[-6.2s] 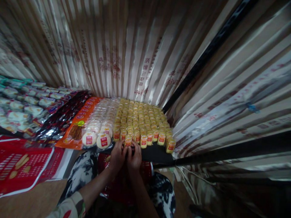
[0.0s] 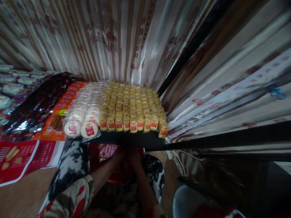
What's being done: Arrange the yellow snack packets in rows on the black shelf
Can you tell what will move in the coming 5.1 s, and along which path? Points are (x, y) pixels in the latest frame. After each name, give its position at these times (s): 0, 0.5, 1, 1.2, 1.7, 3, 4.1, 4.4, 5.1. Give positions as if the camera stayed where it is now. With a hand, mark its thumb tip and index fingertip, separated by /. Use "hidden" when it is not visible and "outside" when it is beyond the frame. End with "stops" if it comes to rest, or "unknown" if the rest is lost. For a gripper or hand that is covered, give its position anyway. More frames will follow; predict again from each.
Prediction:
yellow snack packet with red label: hidden (123, 158) (126, 159) (127, 154) (126, 162) (149, 135) (155, 127) stops

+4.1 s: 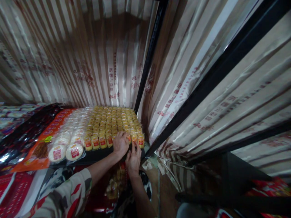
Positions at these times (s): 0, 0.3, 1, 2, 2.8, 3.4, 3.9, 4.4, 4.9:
left hand: (126, 138)/(130, 135) (133, 133)/(137, 130) (136, 131)/(136, 130) (137, 130)/(135, 124) (136, 148)/(138, 143) (134, 149)/(137, 145) (118, 170)/(124, 167) (108, 184)/(113, 176) (111, 185)/(115, 177)
right hand: (132, 151)/(132, 141) (132, 150)/(134, 140) (133, 150)/(134, 139) (134, 150)/(134, 139) (132, 151)/(136, 144) (135, 150)/(139, 140) (127, 161)/(126, 151) unknown

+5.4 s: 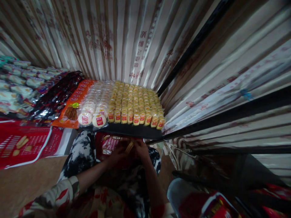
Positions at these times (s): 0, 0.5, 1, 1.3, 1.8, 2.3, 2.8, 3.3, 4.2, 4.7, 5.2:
yellow snack packet with red label: (130, 147) (131, 145) (131, 144) (135, 139) (145, 129) (145, 124) (145, 122) stops
left hand: (128, 154)/(129, 150) (129, 153)/(127, 147) (127, 146)/(127, 137) (132, 139)/(131, 130) (143, 130)/(146, 122) (141, 129)/(145, 121) (140, 130)/(145, 124) (140, 131)/(145, 123) (126, 150)/(131, 150) (124, 157)/(125, 159) (120, 148)/(123, 143)
right hand: (135, 142)/(133, 143) (139, 141)/(136, 139) (137, 143)/(135, 141) (140, 143)/(142, 138) (145, 133)/(148, 126) (144, 128)/(148, 123) (144, 127)/(148, 123) (145, 127)/(146, 123) (134, 144)/(131, 141) unknown

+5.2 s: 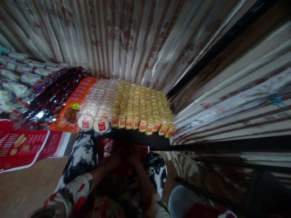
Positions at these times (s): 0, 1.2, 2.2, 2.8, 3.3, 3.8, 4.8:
yellow snack packet with red label: hidden (132, 159) (158, 134) (158, 132) stops
left hand: (122, 154)/(125, 148) (129, 161)/(130, 156) (150, 149)/(158, 140) (147, 147)/(154, 138) (146, 147)/(154, 139) (146, 147)/(154, 139) (150, 149)/(157, 137)
right hand: (124, 152)/(124, 153) (135, 156)/(137, 145) (162, 139)/(162, 134) (161, 139)/(160, 135) (161, 138)/(160, 133) (159, 137)/(160, 132) (160, 136)/(163, 130)

